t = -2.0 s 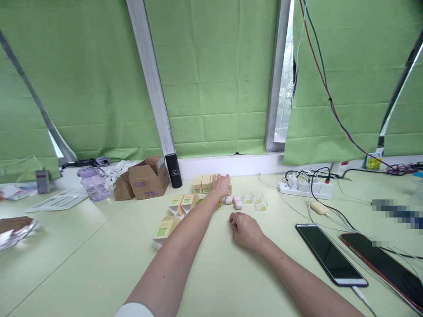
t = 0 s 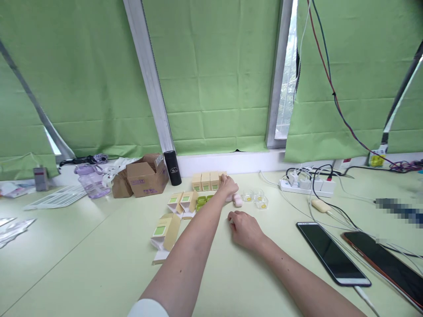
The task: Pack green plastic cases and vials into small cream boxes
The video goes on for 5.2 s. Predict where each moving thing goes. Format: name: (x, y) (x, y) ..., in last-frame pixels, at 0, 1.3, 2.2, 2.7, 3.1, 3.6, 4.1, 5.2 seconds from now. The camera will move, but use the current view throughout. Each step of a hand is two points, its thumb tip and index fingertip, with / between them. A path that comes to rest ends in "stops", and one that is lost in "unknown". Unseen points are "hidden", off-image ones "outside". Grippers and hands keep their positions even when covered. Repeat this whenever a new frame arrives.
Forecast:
green plastic case: (201, 203) hidden hidden (208, 213) (210, 213) (223, 214) (226, 208) (225, 208)
left hand: (238, 185)/(232, 180) (220, 217)/(224, 211) (195, 219)/(200, 219) (200, 220)/(206, 218) (199, 221)/(206, 221) (214, 222)/(220, 225) (215, 217)/(219, 205) (216, 214)/(221, 201)
right hand: (236, 226)/(230, 223) (235, 226)/(230, 223) (235, 226)/(230, 224) (235, 226)/(230, 224) (234, 225)/(229, 220) (226, 221)/(225, 206) (229, 214)/(227, 202) (228, 214)/(231, 201)

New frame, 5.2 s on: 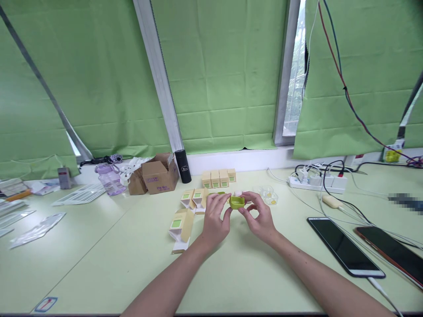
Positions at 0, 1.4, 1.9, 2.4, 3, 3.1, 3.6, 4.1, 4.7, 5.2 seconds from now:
green plastic case: (237, 202) (236, 202) (237, 203) (236, 207) (223, 199) (223, 200) (223, 200) (227, 201) (230, 204) (231, 204)
left hand: (229, 207)/(233, 195) (228, 203)/(233, 206) (230, 209)/(232, 196) (233, 212)/(240, 200) (226, 206)/(219, 194) (227, 205)/(220, 195) (226, 206)/(220, 194) (228, 208)/(223, 196) (232, 211)/(228, 198) (232, 212)/(229, 199)
right hand: (240, 207)/(242, 195) (239, 208)/(238, 196) (240, 206)/(239, 196) (241, 205)/(239, 196) (234, 210)/(227, 207) (232, 209)/(227, 208) (242, 213)/(234, 216) (240, 205)/(238, 203) (247, 197)/(247, 205) (242, 203)/(241, 199)

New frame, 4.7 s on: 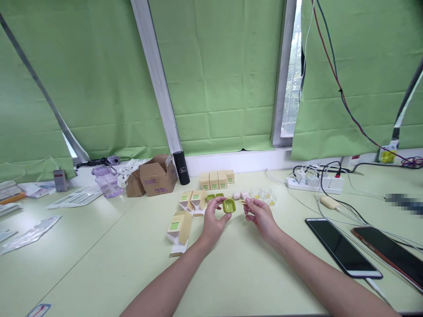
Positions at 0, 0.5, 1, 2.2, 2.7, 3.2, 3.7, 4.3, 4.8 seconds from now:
small yellow clip: (243, 203) (237, 201) (234, 210) hidden hidden (232, 208) hidden hidden hidden
left hand: (230, 213)/(226, 200) (231, 214)/(228, 201) (233, 218)/(234, 203) (234, 221)/(236, 206) (234, 222)/(237, 206) (231, 215)/(231, 201) (231, 210)/(231, 201) (231, 209)/(231, 210) (229, 210)/(230, 212)
right hand: (246, 199)/(246, 207) (241, 204)/(239, 201) (240, 210)/(235, 209) (241, 210)/(236, 214) (240, 211)/(235, 215) (242, 215)/(234, 201) stops

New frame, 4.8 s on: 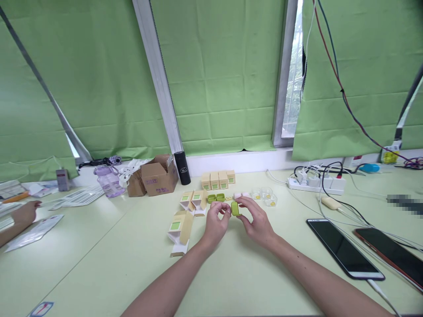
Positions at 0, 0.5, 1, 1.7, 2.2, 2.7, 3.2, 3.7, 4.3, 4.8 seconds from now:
left hand: (230, 210)/(231, 212) (230, 209)/(230, 212) (230, 208)/(230, 213) (229, 208)/(229, 213) (225, 206)/(226, 207) (235, 216)/(233, 201) stops
right hand: (241, 214)/(235, 202) (241, 214)/(235, 201) (241, 214)/(236, 200) (241, 213)/(236, 200) (242, 214)/(237, 199) (242, 215)/(235, 206) (242, 216)/(232, 209) (242, 215)/(232, 209) (242, 215)/(232, 213) (241, 215)/(232, 206)

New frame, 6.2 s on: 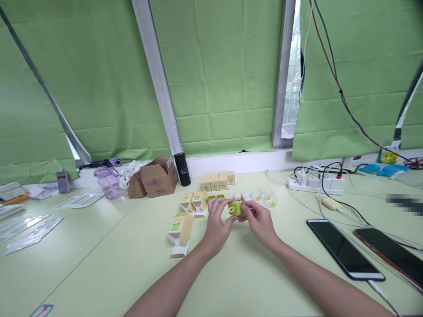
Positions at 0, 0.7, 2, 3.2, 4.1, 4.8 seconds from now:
green plastic case: (235, 208) (228, 202) (225, 203) (226, 204) (232, 209) (233, 209)
pale pink vial: hidden (247, 202) (239, 200) (241, 201) (239, 207) (240, 209)
left hand: (235, 215)/(234, 203) (229, 209)/(224, 197) (227, 210)/(221, 197) (227, 211)/(223, 199) (232, 217)/(229, 202) (233, 217)/(230, 204)
right hand: (242, 206)/(239, 208) (251, 208)/(247, 205) (244, 200)/(241, 200) (242, 206)/(240, 197) (238, 206)/(237, 206) (238, 206)/(235, 209)

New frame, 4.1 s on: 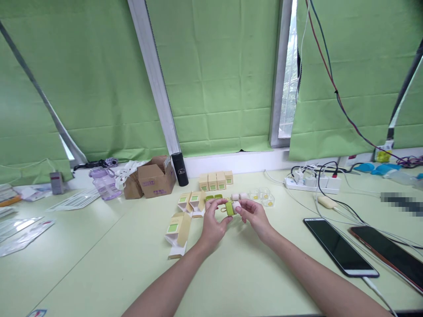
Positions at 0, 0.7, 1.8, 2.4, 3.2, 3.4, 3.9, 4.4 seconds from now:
left hand: (230, 217)/(227, 202) (231, 217)/(228, 204) (232, 213)/(231, 199) (229, 211)/(228, 197) (232, 208)/(233, 201) stops
right hand: (235, 206)/(235, 206) (236, 206)/(233, 209) (237, 204)/(233, 201) (234, 209)/(235, 205) (234, 214)/(229, 206) stops

